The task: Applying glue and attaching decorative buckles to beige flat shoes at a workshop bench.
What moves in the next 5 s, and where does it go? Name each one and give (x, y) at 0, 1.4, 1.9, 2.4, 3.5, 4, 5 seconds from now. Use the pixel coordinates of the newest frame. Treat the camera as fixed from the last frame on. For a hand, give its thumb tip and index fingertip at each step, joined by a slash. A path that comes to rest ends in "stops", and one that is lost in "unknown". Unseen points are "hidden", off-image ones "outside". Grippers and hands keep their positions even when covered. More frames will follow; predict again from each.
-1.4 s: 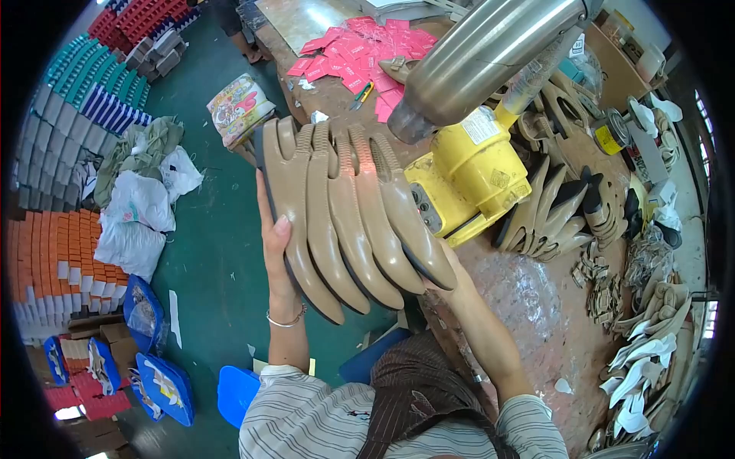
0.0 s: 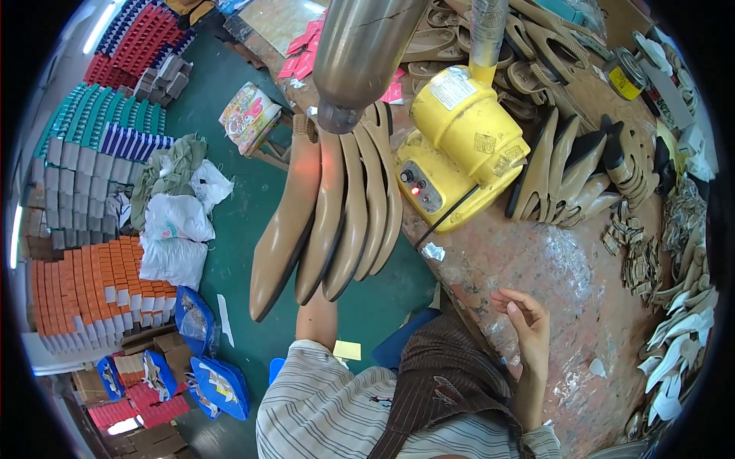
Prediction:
beige slingback flat shoe: (287, 224) (446, 303) (551, 297) (572, 310) (542, 348) stops
beige slingback flat shoe: (325, 218) (420, 326) (550, 280) (556, 288) stops
beige slingback flat shoe: (351, 220) (399, 336) (536, 255) (524, 256) stops
beige slingback flat shoe: (374, 207) hidden (520, 232) (496, 234) stops
beige slingback flat shoe: (390, 195) hidden (548, 251) hidden (545, 254) stops
small white glue bottle: (597, 367) (597, 367) (597, 367) (597, 367) (591, 371) (575, 373) (564, 357)
left hand: (332, 248)/(362, 230) (393, 297)/(415, 278) (527, 297)/(545, 250) (560, 297)/(573, 288) (543, 349)/(544, 346) (543, 351)/(550, 345) (543, 351)/(551, 346)
right hand: (508, 305)/(500, 291) (483, 360)/(488, 326) (513, 320)/(513, 307) (585, 372)/(597, 376) (584, 366)/(592, 361) (562, 371)/(573, 365) (555, 361)/(563, 357)

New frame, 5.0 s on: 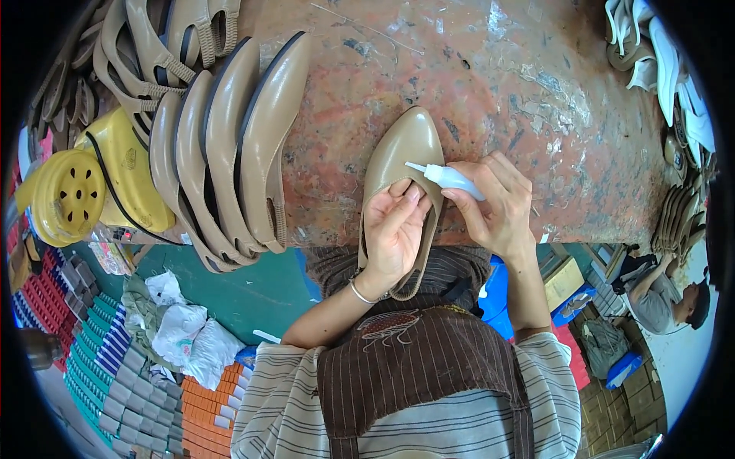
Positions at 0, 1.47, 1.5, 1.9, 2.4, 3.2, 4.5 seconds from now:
small white glue bottle: (451, 179) (478, 175) (490, 168) (563, 124) stops
left hand: (406, 195)/(414, 178) (405, 195)/(410, 177) (405, 194)/(410, 178) (404, 194)/(408, 198) (404, 187)/(413, 183) (390, 181)/(410, 166) unknown
right hand: (446, 190)/(456, 173) (472, 187)/(477, 168) (477, 184)/(480, 163) (553, 129)/(570, 114) outside (428, 159)/(428, 150) (472, 155)/(471, 156)

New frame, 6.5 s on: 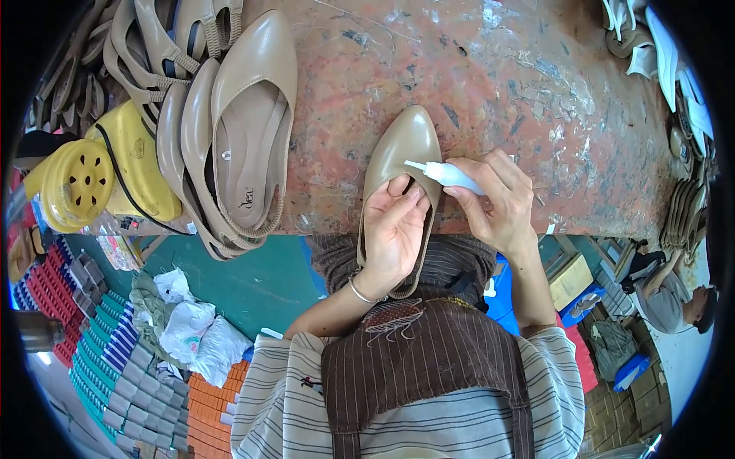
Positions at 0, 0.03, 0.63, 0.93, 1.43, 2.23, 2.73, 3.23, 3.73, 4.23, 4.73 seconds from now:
beige slingback flat shoe: (401, 189) (400, 189) (401, 189) (400, 189) (404, 189) (399, 189) (399, 193) (398, 194) (393, 212) hidden hidden
beige slingback flat shoe: (253, 120) (253, 120) (253, 120) (253, 120) (253, 120) (253, 120) (253, 120) (253, 120) (253, 120) (240, 137) (381, 175)
small white glue bottle: (451, 177) (451, 177) (445, 174) (448, 178) (517, 117) (500, 98) stops
beige rhinestone buckle: hidden hidden hidden hidden hidden (559, 58) (413, 172) (405, 158) (395, 182) hidden hidden
left hand: (411, 194)/(407, 168) (411, 194)/(407, 168) (409, 190)/(409, 173) (407, 192)/(406, 175) (409, 190)/(405, 184) (405, 181)/(406, 183) (404, 182)/(413, 172) (405, 182)/(416, 167) (388, 184)/(397, 182) unknown
right hand: (448, 187)/(456, 164) (448, 187)/(456, 165) (445, 184)/(455, 172) (449, 187)/(460, 178) (501, 125)/(509, 104) (571, 66)/(565, 61) (443, 168)/(430, 160) (431, 157)/(424, 155) (464, 161)/(476, 139) (290, 157)/(293, 147) (459, 186)/(473, 168)

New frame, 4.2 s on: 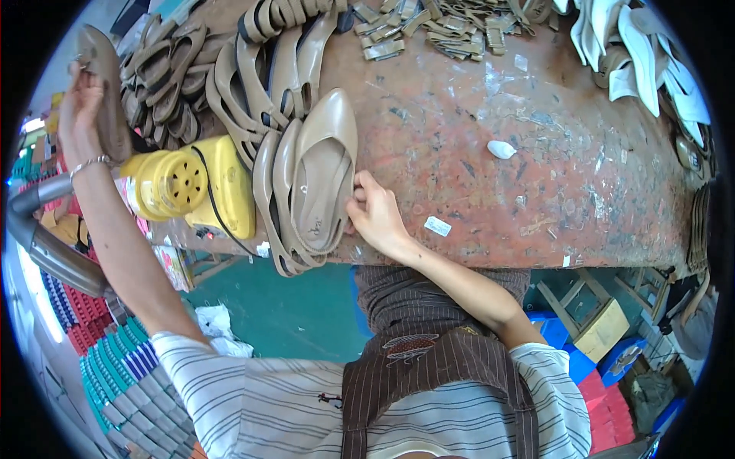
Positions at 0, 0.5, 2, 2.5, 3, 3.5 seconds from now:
beige slingback flat shoe: (103, 92) (153, 90) stops
beige slingback flat shoe: (324, 172) (420, 207) (421, 219) stops
small white glue bottle: (501, 149) (501, 149) (449, 203) (455, 206) (478, 152) (481, 150)
left hand: (91, 56)/(99, 44) (419, 244)/(427, 212) (439, 229)/(431, 212) (438, 230)/(432, 205) (433, 237)/(420, 230) (430, 230)/(421, 223)
right hand: (357, 196)/(360, 189) (482, 224)/(494, 211) (454, 217)/(460, 205) (460, 220)/(467, 209) (488, 166)/(482, 148) (507, 51)/(525, 46)

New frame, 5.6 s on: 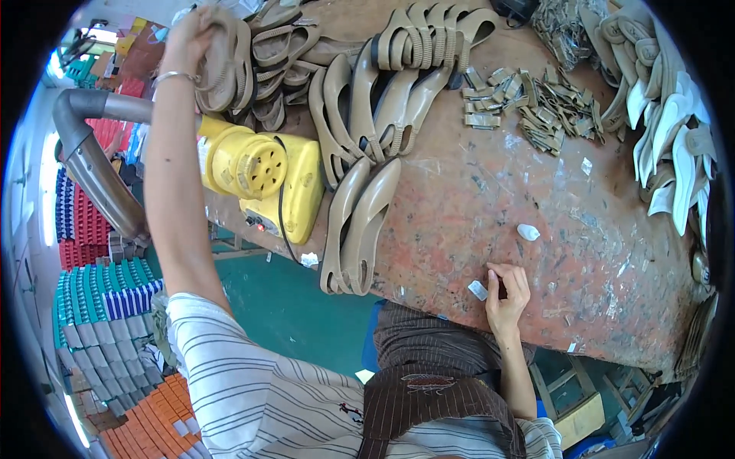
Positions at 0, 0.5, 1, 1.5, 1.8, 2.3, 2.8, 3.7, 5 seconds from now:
beige slingback flat shoe: (216, 63) (214, 80) stops
beige slingback flat shoe: (367, 226) (367, 226) (436, 269) (460, 286) stops
small white glue bottle: (528, 232) (528, 232) (526, 227) (513, 276) (501, 272) (497, 266) (498, 266) (528, 239) (527, 240)
left hand: (209, 6)/(212, 10) (375, 191)/(357, 160) (405, 247)/(412, 232) (465, 300)/(465, 276) (472, 280)/(475, 256) (475, 278)/(478, 258) (475, 279)/(477, 255) (468, 282)/(469, 267) (461, 268)/(467, 264)
right hand: (494, 272)/(493, 266) (490, 269)/(491, 263) (519, 237)/(535, 221) (507, 283)/(514, 266) (498, 283)/(506, 265) (495, 276)/(503, 264) (497, 277)/(504, 267) (530, 250)/(531, 232) (494, 267)/(493, 263)

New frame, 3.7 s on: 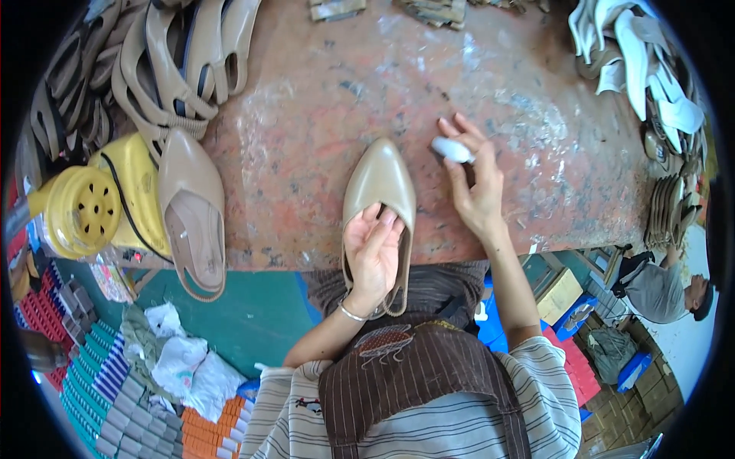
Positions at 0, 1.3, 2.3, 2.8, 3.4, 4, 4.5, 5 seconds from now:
beige slingback flat shoe: (379, 216) (378, 217) (378, 239) hidden hidden hidden hidden hidden
beige slingback flat shoe: (192, 210) (192, 210) (192, 210) (192, 210) (193, 210) (378, 219) (383, 217) (380, 225)
small white glue bottle: (452, 149) (451, 151) (451, 151) (451, 151) (451, 151) (465, 165) (433, 192) (420, 209)
beige rhinestone buckle: hidden (390, 200) (380, 214) hidden hidden hidden hidden hidden
left hand: (385, 222)/(380, 202) (370, 208)/(377, 200) (370, 220)/(385, 211) unknown
right hand: (456, 159)/(453, 137) (414, 197)/(411, 191) (452, 203)/(449, 195) (434, 207)/(431, 203) (446, 204)/(457, 195) (449, 169)/(457, 156) (432, 200)/(435, 182) (427, 215)/(429, 200)

